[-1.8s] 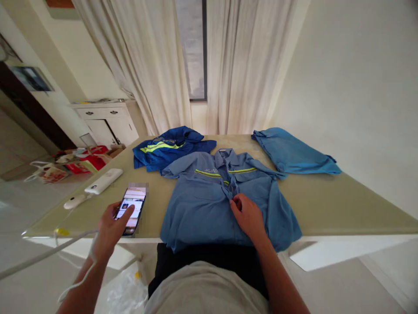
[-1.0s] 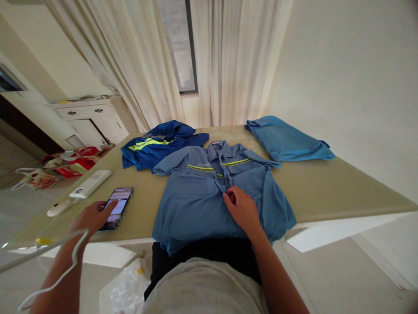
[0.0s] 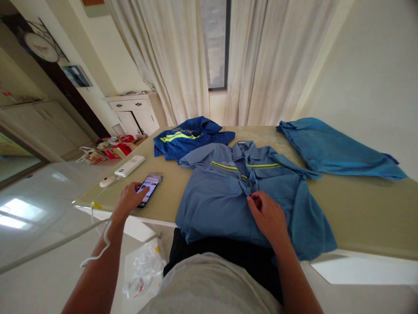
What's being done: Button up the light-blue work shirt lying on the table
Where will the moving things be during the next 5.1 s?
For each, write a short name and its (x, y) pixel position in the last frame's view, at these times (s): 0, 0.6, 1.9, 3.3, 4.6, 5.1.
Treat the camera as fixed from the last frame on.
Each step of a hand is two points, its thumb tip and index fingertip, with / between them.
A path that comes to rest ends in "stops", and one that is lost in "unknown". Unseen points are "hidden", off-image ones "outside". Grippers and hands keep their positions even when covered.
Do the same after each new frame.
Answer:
left hand: (148, 187)/(141, 186) (149, 187)/(141, 186) (225, 197)/(225, 181) (252, 177)/(252, 180) (251, 181)/(251, 183) (148, 178)/(141, 179)
right hand: (250, 198)/(251, 199) (250, 198)/(251, 199) (251, 197)/(252, 190) (255, 189)/(255, 190) (254, 189)/(251, 190) (253, 190)/(250, 191)

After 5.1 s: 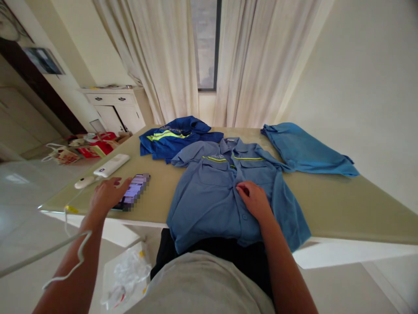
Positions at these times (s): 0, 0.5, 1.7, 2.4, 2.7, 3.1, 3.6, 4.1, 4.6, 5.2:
left hand: (132, 178)/(124, 180) (133, 187)/(127, 185) (160, 180)/(158, 176) (240, 178)/(234, 186) (240, 179)/(237, 186) (241, 177)/(236, 186) (242, 179)/(237, 188) (242, 178)/(238, 187) (241, 178)/(244, 182) (241, 178)/(242, 176)
right hand: (239, 188)/(236, 189) (239, 188)/(236, 188) (238, 188)/(237, 189) (239, 187)/(237, 189) (239, 187)/(236, 189) (238, 187)/(237, 189) (239, 188)/(237, 190) (238, 188)/(239, 190) (246, 182)/(247, 184) (239, 199)/(240, 193)

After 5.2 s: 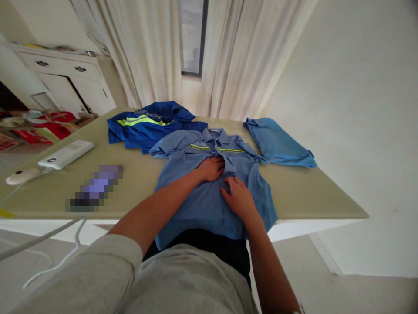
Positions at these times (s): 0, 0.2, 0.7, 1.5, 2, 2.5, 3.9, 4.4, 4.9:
left hand: (223, 170)/(225, 168) (221, 164)/(223, 162) (232, 179)/(225, 186) (229, 173)/(222, 180) (229, 177)/(222, 183) (230, 178)/(222, 184) (231, 181)/(225, 187) (231, 180)/(223, 184) (233, 182)/(223, 188)
right hand: (221, 191)/(222, 184) (224, 193)/(222, 186) (230, 188)/(226, 188) (228, 189)/(226, 185) (229, 188)/(227, 189) (231, 188)/(227, 188) (231, 186)/(233, 187) (239, 185)/(241, 187) (236, 205)/(232, 198)

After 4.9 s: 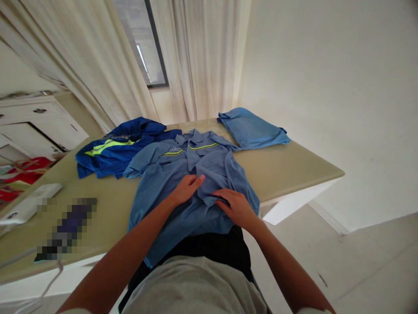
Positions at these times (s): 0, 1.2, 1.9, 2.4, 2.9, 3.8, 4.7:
light-blue work shirt with thin yellow chest stripes: (195, 183) (193, 183) (193, 182) (193, 182) (193, 181) (196, 182) (195, 168)
left hand: (207, 180)/(202, 188) (203, 189)/(202, 198) (204, 195)/(206, 203) (204, 198)/(205, 202) (200, 196)/(197, 204) (186, 197)/(187, 187) (186, 166)/(187, 156)
right hand: (217, 202)/(212, 196) (206, 218)/(202, 216) (204, 209)/(202, 211) (207, 206)/(206, 206) (203, 210)/(203, 211) (214, 199)/(216, 180) (205, 157)/(206, 155)

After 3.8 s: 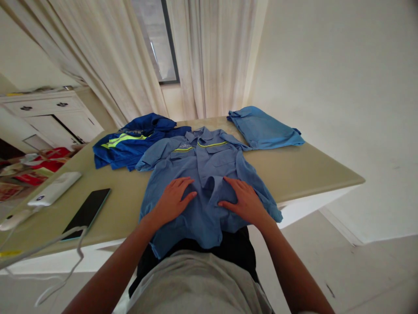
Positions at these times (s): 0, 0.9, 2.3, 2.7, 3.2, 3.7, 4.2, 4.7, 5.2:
light-blue work shirt with thin yellow chest stripes: (205, 179) (204, 165) (199, 178) (201, 180) (203, 178) (208, 181) (209, 182) (206, 186) (209, 185)
left hand: (195, 193)/(195, 184) (195, 163)/(197, 153) (198, 226)/(211, 213) (212, 221)/(217, 206) (219, 194)/(222, 195) (196, 154)/(200, 158) (198, 159)/(200, 152) (200, 160)/(204, 158) (206, 166)/(206, 164)
right hand: (222, 197)/(225, 179) (214, 155)/(215, 153) (228, 192)/(219, 185) (249, 204)/(239, 194) (245, 181)/(246, 187) (211, 158)/(213, 158) (209, 155)/(206, 155) (202, 160)/(207, 164) (210, 153)/(211, 155)

